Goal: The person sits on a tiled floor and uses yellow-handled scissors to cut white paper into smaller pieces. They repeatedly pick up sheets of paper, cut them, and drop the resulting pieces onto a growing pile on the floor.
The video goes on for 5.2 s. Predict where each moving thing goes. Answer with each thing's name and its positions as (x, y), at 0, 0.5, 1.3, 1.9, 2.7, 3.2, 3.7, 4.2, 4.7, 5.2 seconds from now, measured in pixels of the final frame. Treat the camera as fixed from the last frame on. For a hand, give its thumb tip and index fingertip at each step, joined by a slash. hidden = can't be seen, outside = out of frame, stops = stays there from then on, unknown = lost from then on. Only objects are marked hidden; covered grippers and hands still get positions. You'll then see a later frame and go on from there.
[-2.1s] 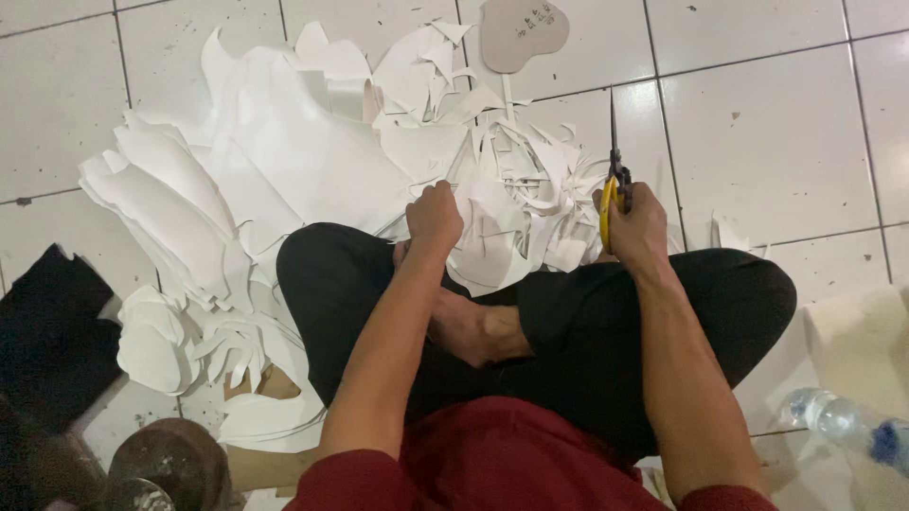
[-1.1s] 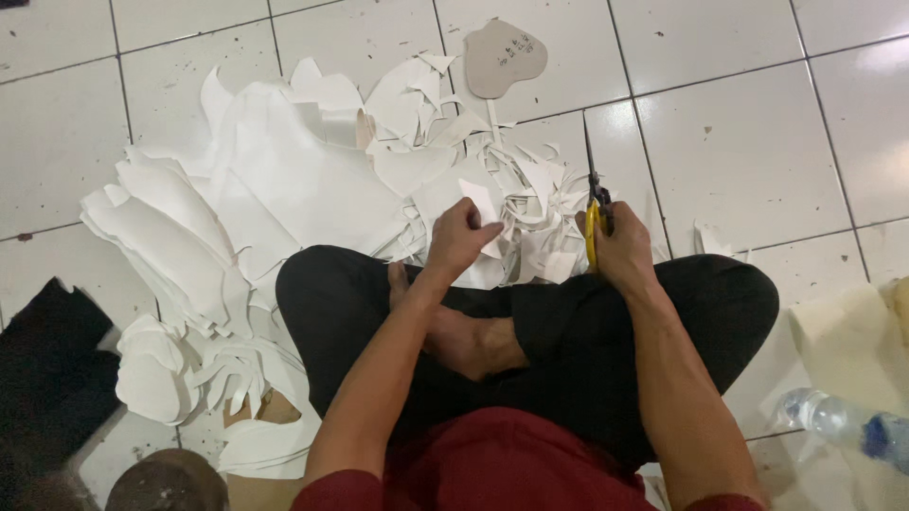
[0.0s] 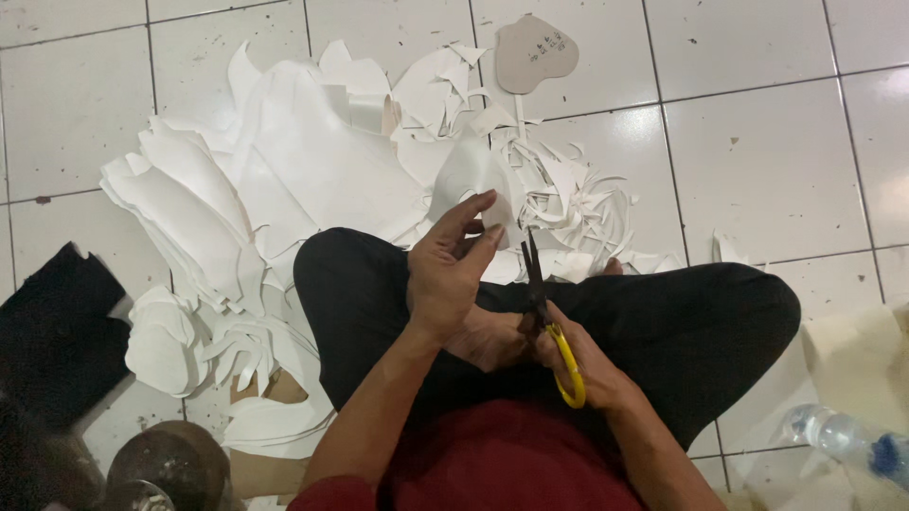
yellow-handled scissors: (544, 315) (543, 300) (542, 302) (544, 303) (553, 293) (551, 294) (548, 294) (557, 289) (563, 296) (547, 301)
small white paper piece: (473, 185) (489, 193) (493, 193) (489, 189) (507, 198) (508, 199) (497, 196) (504, 205) stops
left hand: (497, 233)/(489, 198) (524, 238)/(500, 203) (517, 242)/(508, 204) (508, 239)/(500, 199) (526, 239)/(521, 214) (534, 241)/(522, 215) (529, 238)/(515, 206) (535, 248)/(524, 210) (519, 264)/(511, 218) (502, 232)/(480, 192)
right hand: (533, 335)/(516, 322) (542, 311)/(521, 318) (536, 320)/(516, 321) (536, 315)/(524, 324) (542, 310)/(528, 322) (536, 301)/(524, 324) (535, 303)/(525, 316) (549, 296)/(536, 305) (552, 301)/(544, 319) (536, 313)/(534, 321)

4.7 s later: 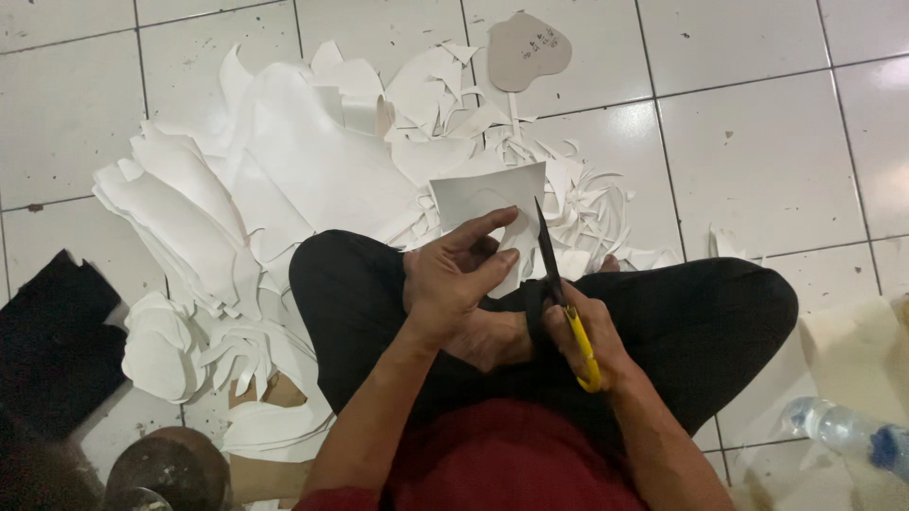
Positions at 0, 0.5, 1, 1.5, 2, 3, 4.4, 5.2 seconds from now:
yellow-handled scissors: (560, 295) (544, 300) (541, 305) (546, 298) (536, 302) (552, 309) (542, 310) (540, 305)
small white paper piece: (494, 206) (499, 202) (488, 201) (497, 212) (493, 213) (498, 231) (500, 257) (503, 267)
left hand: (514, 264)/(506, 219) (497, 233)/(474, 193) (501, 231)/(485, 193) (519, 248)/(508, 207) (512, 239)/(497, 206) (507, 259)/(503, 207) (494, 251)/(483, 211) (502, 258)/(491, 238)
right hand: (549, 301)/(542, 319) (533, 313)/(531, 321) (536, 321)/(530, 327) (526, 314)/(521, 315) (524, 313)/(513, 319) (544, 322)/(541, 337) (535, 329)/(529, 342) (534, 318)/(525, 332)

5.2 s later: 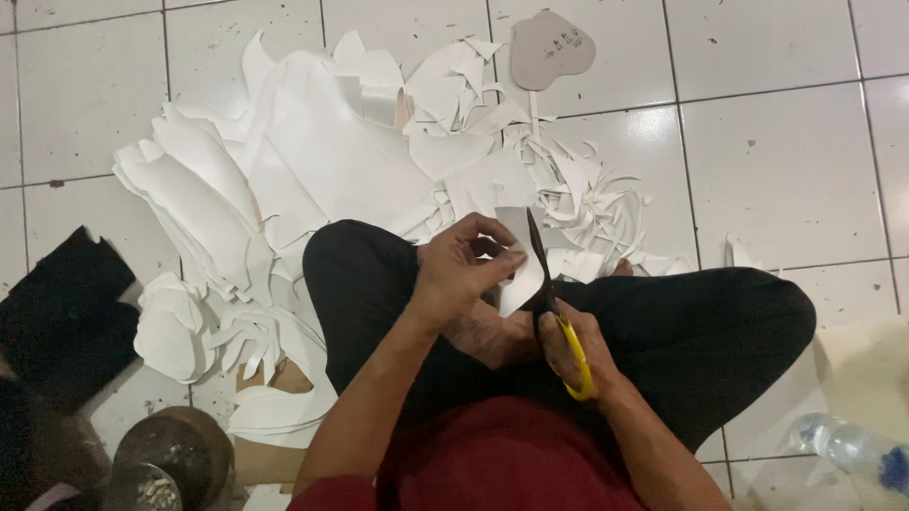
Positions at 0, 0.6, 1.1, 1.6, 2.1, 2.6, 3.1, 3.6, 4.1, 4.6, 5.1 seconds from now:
yellow-handled scissors: (552, 304) (553, 307) (573, 292) (544, 303) (538, 307) (541, 306) (547, 315) stops
small white paper piece: (520, 264) (500, 293) (460, 224) (494, 211) (512, 204) (511, 209) (513, 214) (517, 230) (515, 232) (507, 249) (521, 261)
left hand: (519, 254)/(508, 233) (511, 278)/(525, 257) (468, 217)/(453, 195) (490, 229)/(481, 209) (509, 240)/(496, 205) (513, 244)/(503, 208) (509, 248)/(500, 206) (513, 259)/(511, 207) (512, 263)/(511, 209) (497, 262)/(517, 219) (508, 279)/(533, 230)
right hand: (546, 317)/(536, 331) (542, 324)/(537, 323) (565, 301)/(559, 316) (533, 320)/(524, 336) (533, 331)/(513, 319) (535, 319)/(521, 330) (544, 327)/(537, 345) (536, 336)/(528, 341) (538, 329)/(531, 336) (538, 348)/(533, 361) (540, 338)/(533, 355)

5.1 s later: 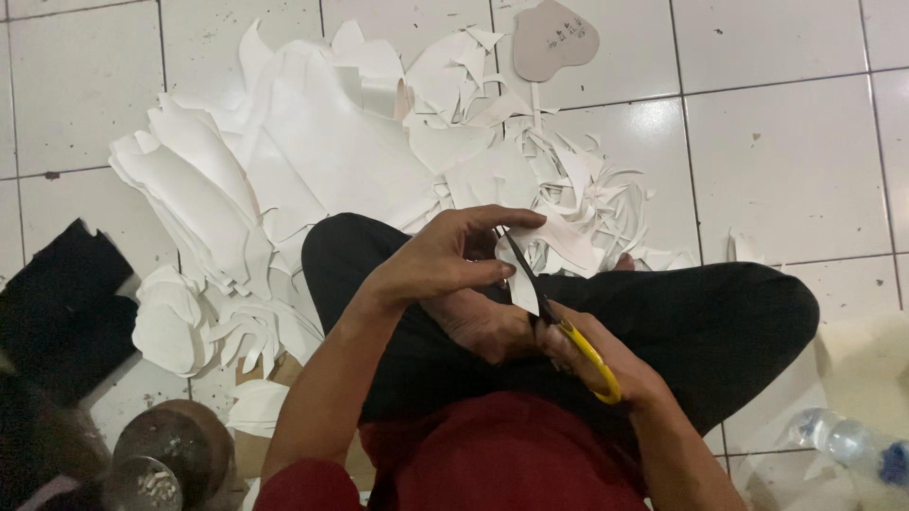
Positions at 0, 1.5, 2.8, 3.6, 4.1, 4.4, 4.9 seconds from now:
small white paper piece: (523, 255) (526, 224) (526, 261) stops
left hand: (509, 273)/(535, 223) (517, 260)/(514, 206) (513, 268)/(531, 214) (503, 259)/(517, 219) (506, 265)/(533, 219) (504, 261)/(531, 216) (508, 262)/(528, 212)
right hand: (541, 333)/(535, 350) (541, 330)/(536, 341) (540, 337)/(528, 333) (547, 332)/(544, 353) (541, 334)/(533, 341) stops

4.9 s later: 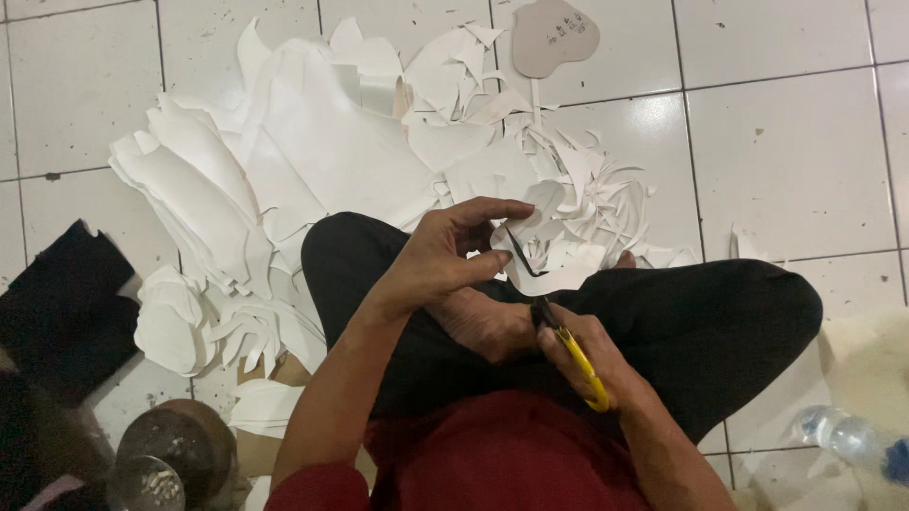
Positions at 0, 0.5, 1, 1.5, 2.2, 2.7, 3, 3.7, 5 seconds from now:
yellow-handled scissors: (548, 315) (548, 315) (552, 316) (549, 314) (551, 312) (551, 307) (559, 304) (564, 302) (589, 249)
small white paper piece: (518, 264) (522, 263) (523, 235) (526, 227) (534, 226) (538, 233) (552, 255) (546, 270) (363, 310)
left hand: (507, 261)/(527, 211) (501, 251)/(523, 215) (512, 254)/(519, 206) (514, 241)/(513, 201) (524, 240)/(514, 198) (530, 239)/(519, 205) (542, 250)/(535, 214) (535, 262)/(537, 227) (357, 328)/(345, 297)
right hand: (537, 327)/(532, 336) (631, 354)/(627, 363) (571, 336)/(562, 358) (542, 344)/(533, 342) (543, 332)/(535, 346) (540, 333)/(532, 333) (552, 318)/(542, 326) (550, 319)/(554, 338) (578, 252)/(570, 281)

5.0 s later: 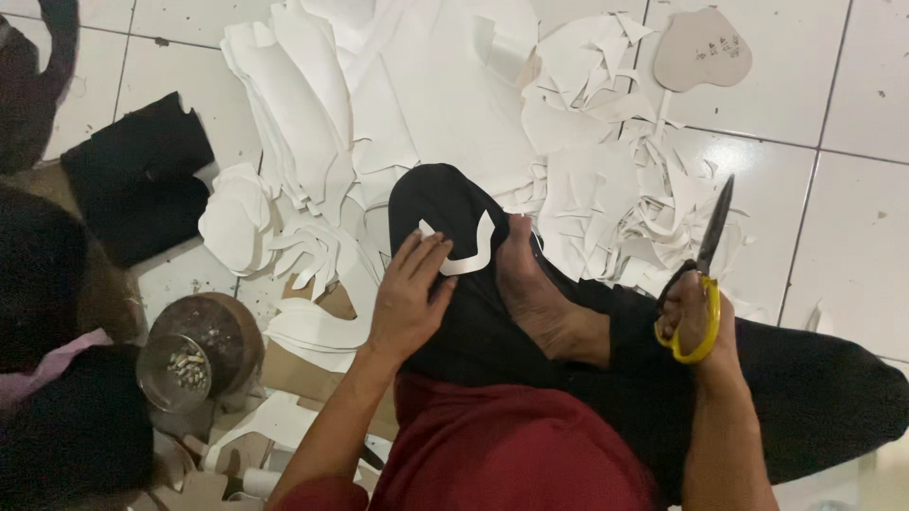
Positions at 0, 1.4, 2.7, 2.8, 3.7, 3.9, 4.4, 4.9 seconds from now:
yellow-handled scissors: (702, 273) (751, 223) (761, 243) (726, 268) (636, 337) (638, 334) stops
larger white paper sheet: (587, 202) (587, 202) (663, 158) (658, 149) (659, 175) (670, 176) (674, 214) (662, 242)
left hand: (451, 276)/(451, 242) (573, 218)/(561, 187) (624, 119)/(657, 98) (615, 139)/(637, 102) (614, 198)/(644, 136) (613, 199)/(642, 135) (619, 226)/(659, 173) (631, 251)/(674, 199)
right hand: (690, 272)/(667, 298) (722, 251)/(741, 246) (726, 246)/(725, 265) (711, 273)/(691, 285) (624, 361)/(624, 366) (627, 358)/(632, 363) (630, 355)/(621, 358) (624, 353)/(624, 355)

